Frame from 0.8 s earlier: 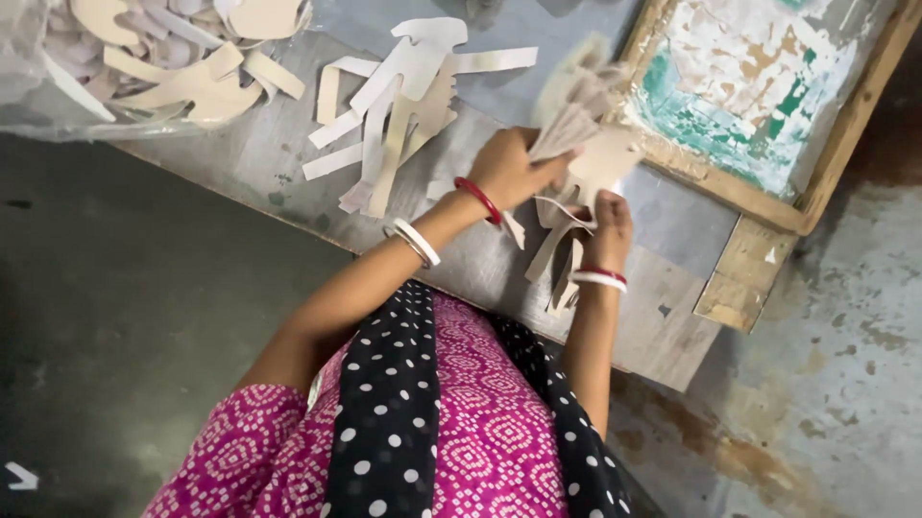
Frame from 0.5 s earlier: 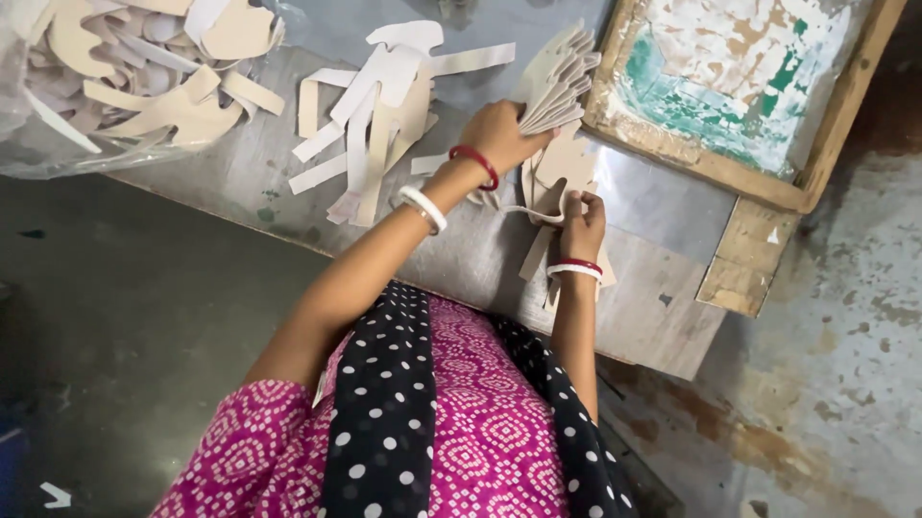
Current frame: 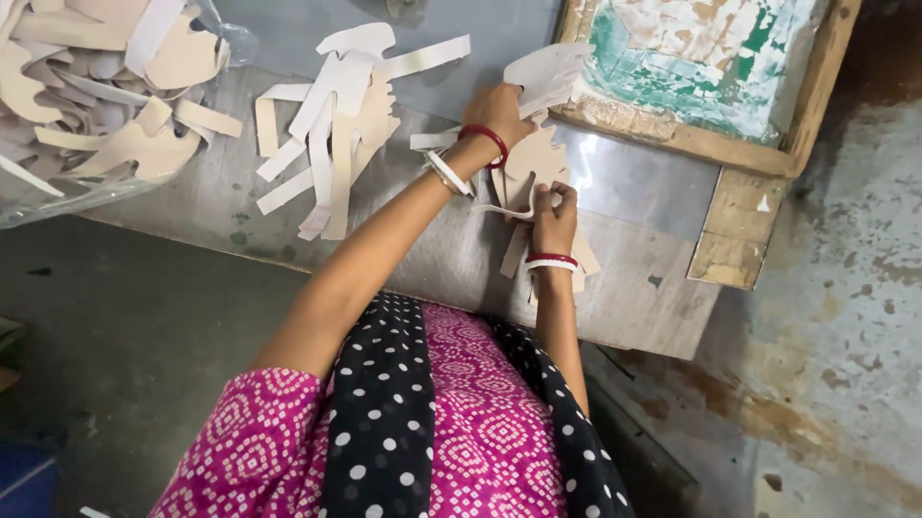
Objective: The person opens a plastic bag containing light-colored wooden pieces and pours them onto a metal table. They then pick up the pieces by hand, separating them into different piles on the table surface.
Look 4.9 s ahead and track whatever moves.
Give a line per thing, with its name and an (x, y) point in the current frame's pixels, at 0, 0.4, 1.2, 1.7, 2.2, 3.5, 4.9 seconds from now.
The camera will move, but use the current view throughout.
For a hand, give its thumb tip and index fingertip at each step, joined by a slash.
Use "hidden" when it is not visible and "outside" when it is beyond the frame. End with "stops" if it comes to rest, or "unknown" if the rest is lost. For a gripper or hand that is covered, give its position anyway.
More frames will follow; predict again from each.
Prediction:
bundle of flat cut-out pieces: (536, 83) (577, 106) (508, 116) (448, 77) (205, 234) (207, 230) (545, 134)
beige cut-out piece with strips: (537, 164) (561, 197) (536, 173) (532, 169) (532, 169) (532, 169) hidden
beige cut-out piece with strips: (362, 124) (362, 124) (362, 124) (362, 124) (370, 109) hidden (552, 187)
white cut-out piece with strips: (340, 83) (340, 83) (340, 83) (340, 83) (340, 83) (260, 141) hidden
left hand: (536, 127)/(520, 102) (571, 168)/(558, 136) (504, 143)/(497, 128) (456, 108)/(450, 108) (227, 212)/(258, 219) (241, 216)/(256, 204) (523, 145)/(529, 143)
right hand: (543, 183)/(548, 183) (564, 213)/(565, 202) (549, 223)/(571, 229) (569, 213)/(598, 228) (342, 146)/(361, 108) (283, 192)/(266, 162) (563, 230)/(573, 250)

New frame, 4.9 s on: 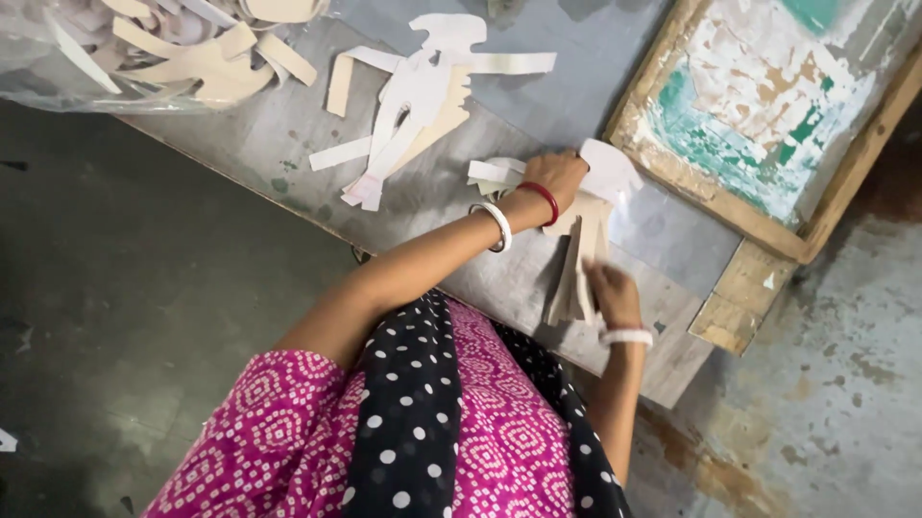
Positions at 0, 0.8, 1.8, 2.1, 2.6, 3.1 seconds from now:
bundle of flat cut-out pieces: (594, 170) (337, 149) (427, 142) (483, 156) (520, 147) (583, 142)
white and beige cut-out piece: (451, 35) (463, 41) (476, 136) (526, 161) (577, 188) (584, 208)
left hand: (571, 175)/(575, 174) (361, 125)/(381, 150) (474, 168)/(483, 168) (513, 190)/(520, 191) (540, 190)/(537, 182) (570, 186)/(563, 164)
right hand: (586, 263)/(588, 285) (500, 81)/(489, 58) (488, 214)/(495, 183) (533, 238)/(541, 229) (575, 239)/(582, 229) (570, 264)/(574, 254)

